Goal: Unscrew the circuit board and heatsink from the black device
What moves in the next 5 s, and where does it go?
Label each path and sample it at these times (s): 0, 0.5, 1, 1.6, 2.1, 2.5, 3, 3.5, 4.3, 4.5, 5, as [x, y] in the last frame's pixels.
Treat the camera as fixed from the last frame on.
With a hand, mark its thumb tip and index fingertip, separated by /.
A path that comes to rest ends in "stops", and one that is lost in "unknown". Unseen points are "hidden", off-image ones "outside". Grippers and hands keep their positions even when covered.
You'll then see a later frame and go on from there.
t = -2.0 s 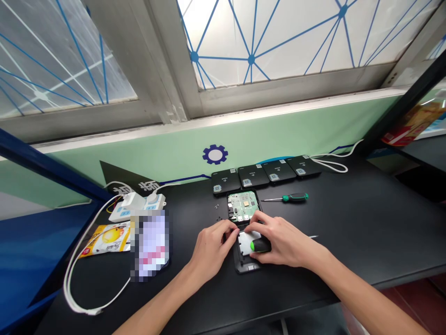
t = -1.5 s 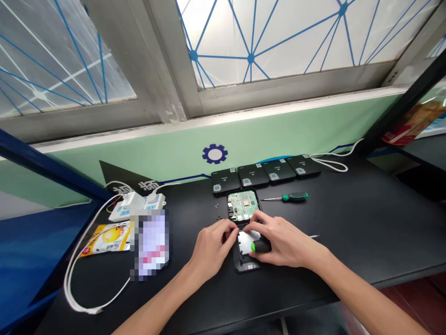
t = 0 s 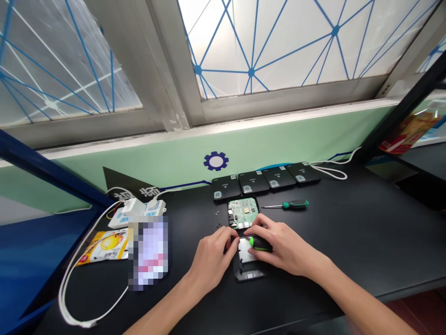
black and lime-green screwdriver: [263, 245] [271, 226] [268, 229] [272, 216] [276, 214] [279, 215] [278, 212] [282, 211] [285, 210] stops
black device cover with silver heatsink: [249, 257] [252, 254] [252, 255] [252, 255] [252, 255] [252, 254] [254, 256] [255, 260] [253, 251] [255, 252] [258, 265]
left hand: [235, 238]/[237, 243] [235, 237]/[237, 243] [235, 238]/[237, 243] [236, 239]/[237, 242] [234, 240]/[238, 242] [233, 242]/[240, 240] [237, 242]/[241, 242] [237, 243]/[241, 249] [233, 238]/[237, 245] [236, 239]/[238, 246] [253, 259]/[252, 234]
right hand: [252, 249]/[245, 237] [264, 223]/[259, 221] [262, 228]/[259, 228] [266, 218]/[263, 215] [274, 217]/[268, 213] [283, 218]/[272, 215] [284, 218]/[271, 213] [282, 221]/[272, 216] [265, 237]/[262, 226] [266, 240]/[261, 225] [267, 246]/[264, 236]

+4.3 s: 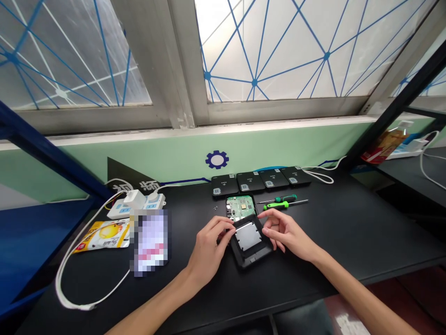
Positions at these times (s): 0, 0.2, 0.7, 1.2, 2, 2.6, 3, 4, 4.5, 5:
black and lime-green screwdriver: [280, 205] [280, 205] [280, 205] [280, 205] [280, 205] [275, 208] [275, 209] [275, 214] [298, 192] [269, 206]
black device cover with silver heatsink: [249, 241] [252, 242] [255, 253] [251, 252] [251, 250] stops
left hand: [232, 229]/[235, 236] [235, 230]/[236, 236] [250, 245]/[249, 227] [250, 248]/[252, 228] [246, 263]/[247, 236] [243, 256]/[246, 236] [211, 217]/[214, 219] [214, 214]/[213, 220] [230, 226]/[233, 224] [230, 232]/[232, 236]
right hand: [261, 228]/[258, 221] [262, 230]/[257, 220] [263, 235]/[259, 229] [262, 233]/[257, 227] [257, 233]/[254, 229] [278, 213]/[271, 205] [282, 214]/[272, 207] [276, 218]/[269, 211] [278, 183]/[268, 190] [267, 189]/[257, 210]

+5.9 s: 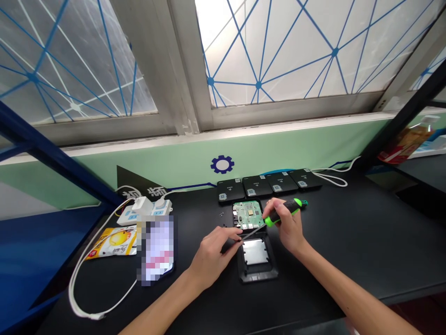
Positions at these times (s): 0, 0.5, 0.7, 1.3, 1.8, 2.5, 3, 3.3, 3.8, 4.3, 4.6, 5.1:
black and lime-green screwdriver: [277, 216] [279, 216] [279, 215] [279, 216] [278, 217] [274, 214] [271, 214] [268, 214] [264, 208] stops
left hand: [238, 240]/[242, 234] [239, 240]/[243, 236] [240, 240]/[243, 236] [242, 241]/[245, 239] [239, 238]/[240, 233] [263, 239]/[265, 235] [263, 231]/[259, 248] [264, 234]/[260, 250] [262, 240]/[261, 240] [261, 241]/[259, 241] stops
right hand: [271, 199]/[264, 219] [273, 200]/[265, 220] [274, 200]/[265, 220] [274, 200]/[265, 221] [269, 206]/[261, 218] [257, 203]/[273, 205] [272, 218]/[278, 225] [272, 217]/[276, 225] [272, 211]/[279, 220] [267, 212]/[278, 222] stops

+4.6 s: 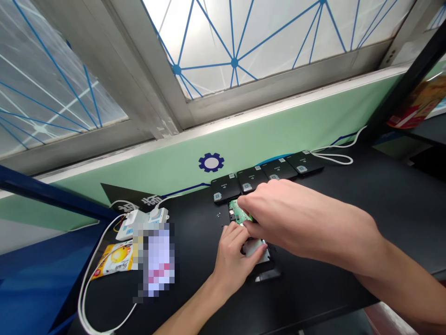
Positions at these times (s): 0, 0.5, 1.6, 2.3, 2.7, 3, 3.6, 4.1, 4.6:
black and lime-green screwdriver: [250, 219] [252, 217] hidden [249, 220] [256, 229] [251, 223] [259, 229] [263, 220] [253, 216]
left hand: [259, 242]/[257, 243] [259, 242]/[257, 245] [243, 236]/[242, 248] [243, 236]/[240, 253] [246, 237]/[245, 245] [243, 238]/[242, 250] [243, 237]/[244, 248] [249, 235]/[249, 242] [248, 235]/[248, 244]
right hand: [257, 217]/[269, 230] [257, 215]/[269, 227] [260, 224]/[264, 234] [256, 224]/[268, 231] [249, 223]/[260, 228] [256, 224]/[269, 236] [261, 223]/[278, 241] [271, 220]/[255, 221] [271, 228]/[251, 230]

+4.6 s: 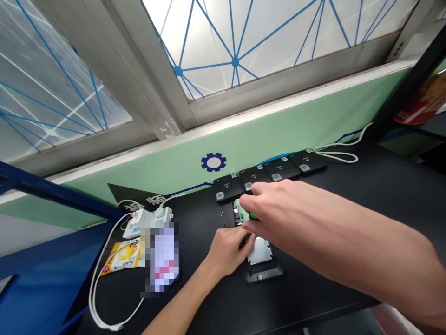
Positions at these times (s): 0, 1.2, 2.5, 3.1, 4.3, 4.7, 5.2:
black and lime-green screwdriver: [254, 215] [254, 215] [258, 218] [256, 225] [258, 216] stops
right hand: [272, 227]/[252, 229] [272, 223]/[258, 228] [277, 225]/[255, 226] [271, 227]/[253, 226] [278, 219]/[256, 219] [258, 226]/[262, 221] [272, 221]/[260, 224]

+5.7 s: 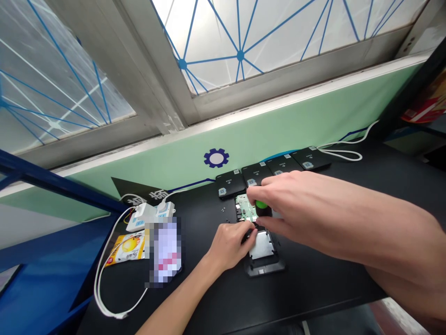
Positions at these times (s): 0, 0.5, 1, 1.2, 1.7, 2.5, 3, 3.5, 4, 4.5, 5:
right hand: [267, 216]/[266, 217] [272, 214]/[268, 216] [271, 215]/[266, 217] [271, 214]/[269, 217] [273, 217]/[259, 218] [275, 212]/[269, 217] [278, 214]/[267, 217] [281, 211]/[267, 217] [284, 210]/[265, 214] stops

